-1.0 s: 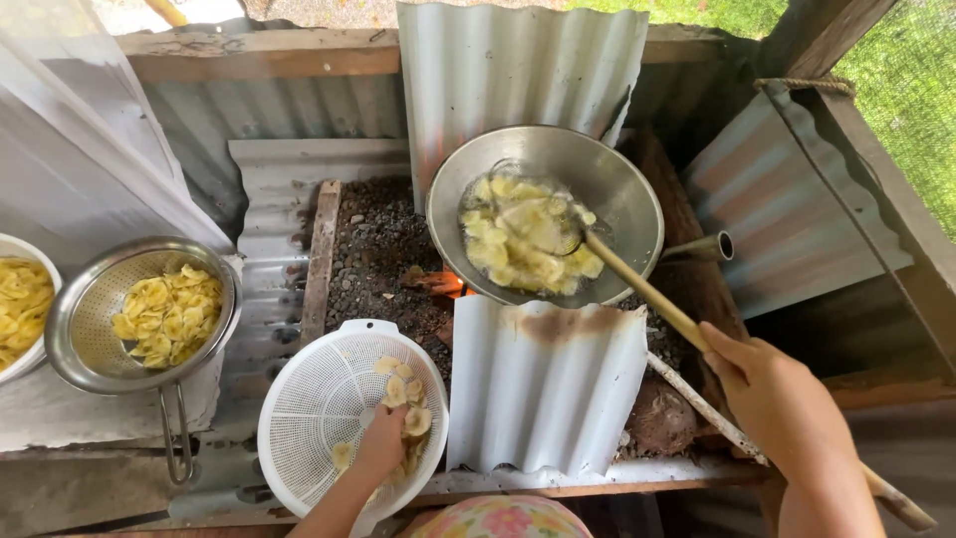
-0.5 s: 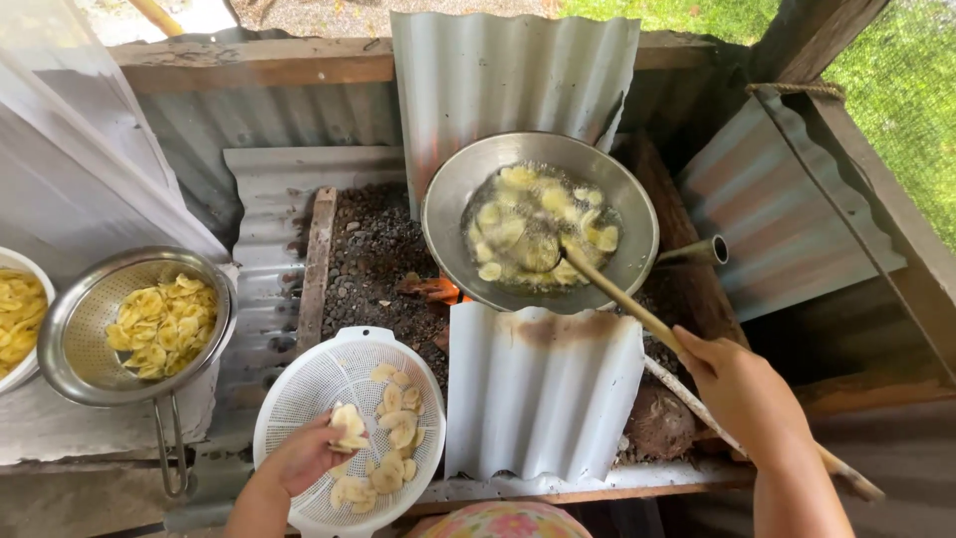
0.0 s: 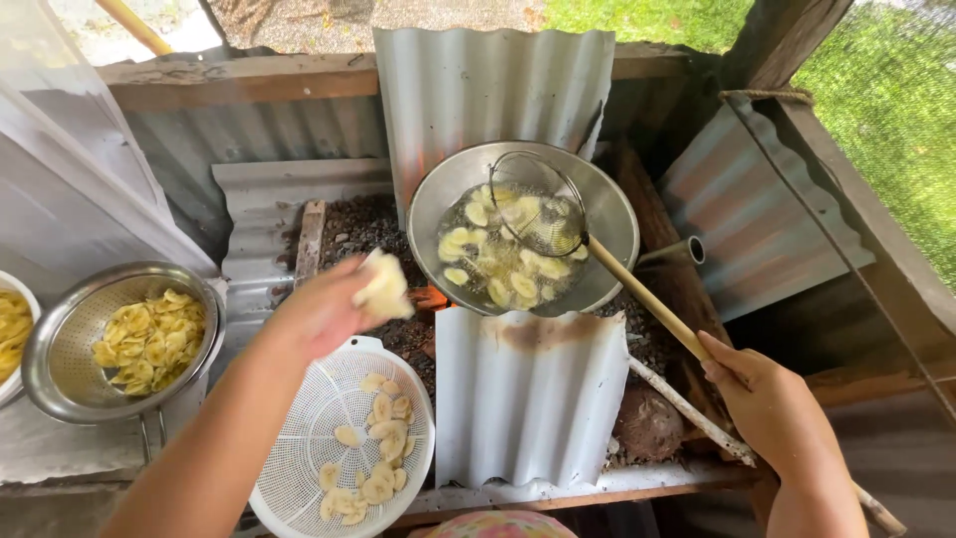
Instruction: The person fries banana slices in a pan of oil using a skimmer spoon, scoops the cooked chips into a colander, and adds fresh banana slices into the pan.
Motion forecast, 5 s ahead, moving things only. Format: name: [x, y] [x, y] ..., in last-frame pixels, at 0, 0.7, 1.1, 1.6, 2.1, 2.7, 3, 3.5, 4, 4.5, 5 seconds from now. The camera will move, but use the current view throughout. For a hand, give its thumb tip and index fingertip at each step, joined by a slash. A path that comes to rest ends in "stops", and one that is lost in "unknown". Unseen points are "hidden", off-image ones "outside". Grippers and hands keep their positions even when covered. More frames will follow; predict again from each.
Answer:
wire skimmer with long wooden handle: [657, 308] [643, 330] [624, 324] [640, 313] [638, 310] [621, 323] [664, 297] [661, 287] [633, 319] [631, 316] [668, 316]
handful of raw banana slices: [384, 287] [478, 263] hidden hidden hidden hidden hidden hidden hidden hidden hidden
handful of raw banana slices: [388, 421] [388, 421] [388, 421] [388, 421] [384, 417] [374, 476] [371, 473] [360, 471] [346, 470] [305, 385] [496, 251]
left hand: [369, 271]/[388, 266] [473, 221]/[481, 195] [450, 188]/[452, 164] [359, 514]/[335, 455] [380, 439]/[368, 398] [377, 512]/[366, 460] [382, 489]/[371, 440] [374, 490]/[366, 459] [368, 481]/[374, 461] [322, 384]/[326, 365] [487, 245]/[493, 223]
right hand: [705, 363]/[706, 332] [687, 368]/[682, 340] [665, 360]/[658, 334] [688, 357]/[678, 326] [684, 359]/[679, 329] [677, 365]/[672, 335] [698, 346]/[698, 318] [686, 330]/[686, 308] [668, 357]/[665, 332] [672, 364]/[667, 336] [707, 371]/[704, 345]

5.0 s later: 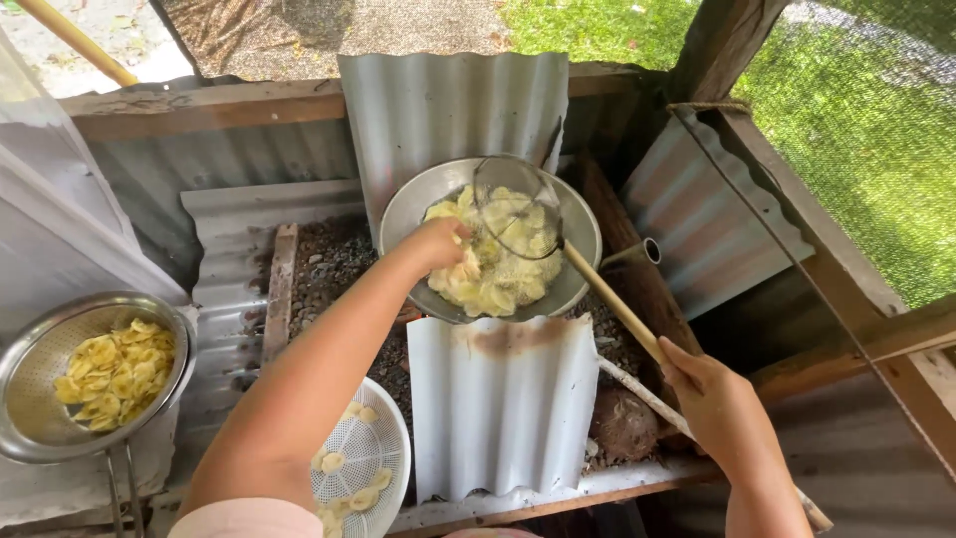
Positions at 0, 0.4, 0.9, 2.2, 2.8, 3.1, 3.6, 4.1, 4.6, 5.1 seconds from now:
wire skimmer with long wooden handle: [627, 318] [597, 320] [615, 305] [604, 318] [596, 314] [610, 284] [667, 308] [694, 281] [631, 270] [623, 265]
white plastic colander: [341, 463] [341, 463] [341, 463] [235, 422] [338, 130] [493, 112] [441, 68] [439, 89] [467, 90] [468, 76]
small pile of raw banana slices: [350, 493] [350, 493] [350, 493] [231, 405] [343, 155] [463, 195] [447, 104] [442, 135] [451, 141] [435, 124]
left hand: [457, 258]/[462, 237] [368, 326]/[365, 319] [332, 496]/[315, 468] [151, 504]/[135, 504] [245, 207]/[227, 191] [379, 163]/[362, 105] [331, 115]/[304, 69] [332, 138]/[315, 105] [362, 132]/[339, 98] [357, 120]/[339, 80]
right hand: [665, 368]/[663, 344] [636, 361]/[631, 337] [649, 350]/[647, 324] [638, 369]/[637, 339] [647, 346]/[633, 331] [650, 312]/[637, 301] [705, 352]/[705, 322] [744, 348]/[740, 319] [676, 312]/[665, 286] [666, 308]/[656, 281]

